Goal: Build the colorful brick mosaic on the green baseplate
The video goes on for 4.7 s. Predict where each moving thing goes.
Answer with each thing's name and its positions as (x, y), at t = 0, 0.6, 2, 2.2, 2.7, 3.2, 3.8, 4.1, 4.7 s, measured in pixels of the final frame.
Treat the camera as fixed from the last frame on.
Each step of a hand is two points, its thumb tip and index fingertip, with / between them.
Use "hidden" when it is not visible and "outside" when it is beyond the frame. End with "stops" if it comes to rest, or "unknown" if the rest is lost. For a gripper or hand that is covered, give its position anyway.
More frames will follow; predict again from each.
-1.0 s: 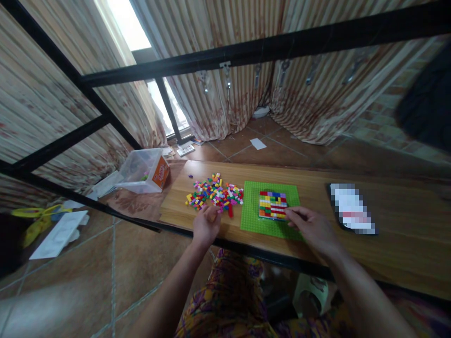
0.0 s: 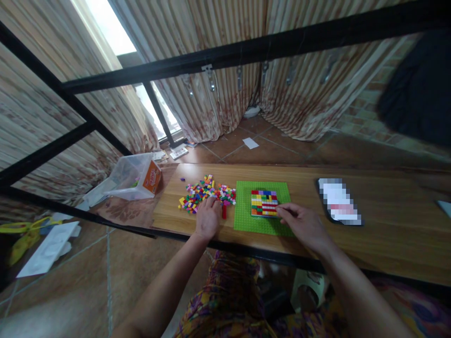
left hand: (220, 206)/(222, 207) (240, 213)/(241, 214) (250, 210)/(249, 210) (252, 209)/(252, 208) (253, 208)/(253, 208) (253, 209)/(254, 207) (201, 211)/(202, 211) (191, 205)/(192, 200) (200, 204)/(206, 201)
right hand: (278, 209)/(274, 211) (274, 208)/(269, 210) (267, 213)/(262, 214) (270, 210)/(265, 211) (270, 210)/(265, 212) (270, 213)/(266, 214) stops

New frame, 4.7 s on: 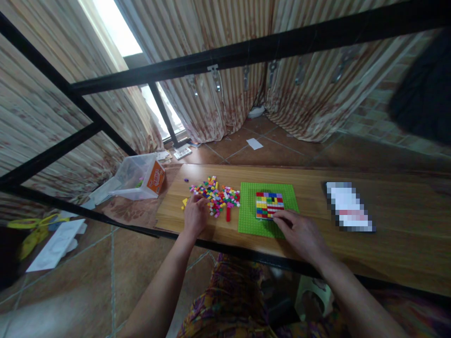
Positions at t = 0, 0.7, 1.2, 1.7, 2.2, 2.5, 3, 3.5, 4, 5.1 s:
left hand: (204, 205)/(210, 202) (210, 203)/(210, 198) (207, 200)/(208, 197) (252, 223)/(253, 207) (260, 226)/(260, 214) (260, 227)/(262, 228) (260, 230)/(261, 231) (251, 225)/(250, 226) (256, 230)/(260, 216) (253, 225)/(252, 215)
right hand: (276, 218)/(270, 219) (274, 219)/(270, 221) (275, 218)/(269, 220) (264, 219)/(261, 215) (262, 222)/(261, 224) (261, 222)/(261, 227) (261, 226)/(260, 228) (269, 214)/(266, 214) (263, 212)/(261, 212) (265, 218)/(259, 213)

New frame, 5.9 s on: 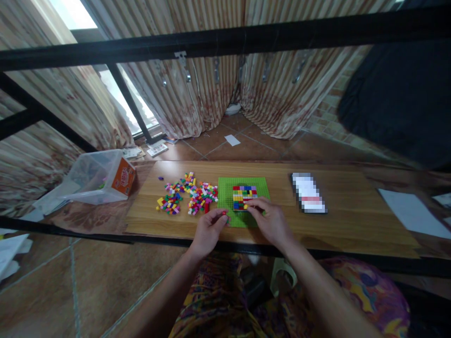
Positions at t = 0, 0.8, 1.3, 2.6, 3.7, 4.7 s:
small green brick: hidden hidden hidden (221, 220) (248, 201) hidden
small yellow brick: hidden hidden hidden hidden (225, 219) (213, 211)
left hand: (229, 216)/(229, 213) (226, 218)/(226, 215) (226, 218)/(226, 215) (222, 223)/(219, 218) (222, 223)/(226, 218) (211, 214)/(211, 213)
right hand: (249, 206)/(244, 207) (241, 206)/(239, 210) (242, 207)/(239, 210) (226, 221)/(223, 223) (250, 204)/(246, 201) (245, 207)/(242, 207)

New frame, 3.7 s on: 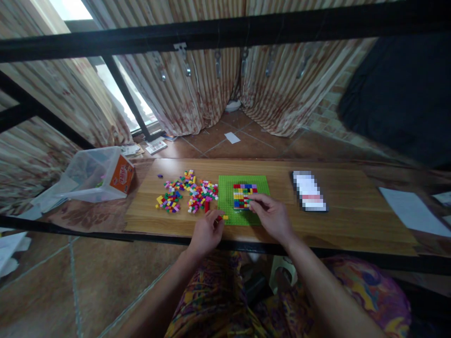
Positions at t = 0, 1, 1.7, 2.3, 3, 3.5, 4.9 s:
small yellow brick: (225, 217) (213, 210) stops
left hand: (222, 221)/(226, 216) (211, 212)/(212, 211) (209, 215)/(211, 209) (215, 218)/(217, 211) (195, 225)/(197, 216) (186, 226)/(189, 219) (177, 175)/(184, 171)
right hand: (251, 202)/(246, 199) (245, 205)/(243, 205) (243, 200)/(248, 195) (266, 191)/(264, 187) (253, 197)/(257, 188) (236, 202)/(239, 186) (182, 174)/(181, 172)

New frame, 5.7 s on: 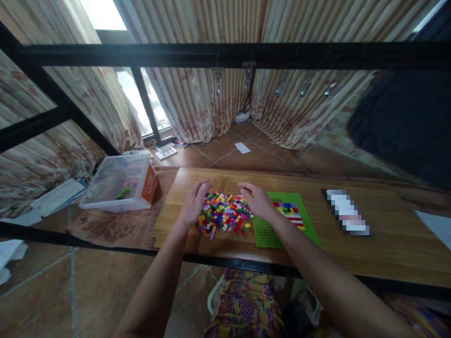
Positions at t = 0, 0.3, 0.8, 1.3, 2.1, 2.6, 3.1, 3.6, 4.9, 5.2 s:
left hand: (204, 185)/(209, 182) (195, 210)/(195, 201) (209, 207)/(209, 199) (214, 247)/(205, 227) (217, 237)/(204, 223) (193, 213)/(185, 207) (191, 212)/(187, 208) (191, 212)/(189, 209) stops
right hand: (242, 190)/(236, 187) (238, 201)/(239, 193) (221, 205)/(220, 196) (254, 241)/(250, 233) (245, 235)/(243, 231) (296, 228)/(291, 219) (289, 204)/(282, 203) (277, 200)/(269, 201) (275, 203)/(271, 205) (275, 202)/(271, 207)

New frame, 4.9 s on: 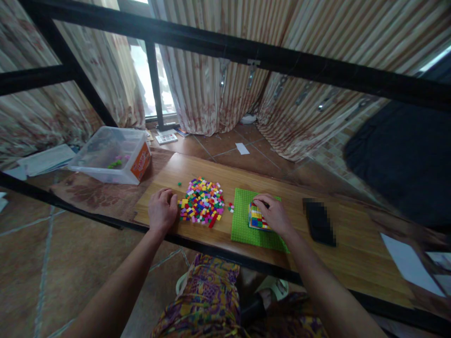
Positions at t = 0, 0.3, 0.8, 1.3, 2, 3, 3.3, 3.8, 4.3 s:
right hand: (256, 201)/(252, 203) (256, 200)/(252, 204) (256, 200)/(252, 203) (225, 221)/(220, 223) (230, 211)/(228, 211) (269, 206)/(264, 204) (261, 201)/(257, 202) (257, 202)/(253, 202) (257, 203)/(252, 203)

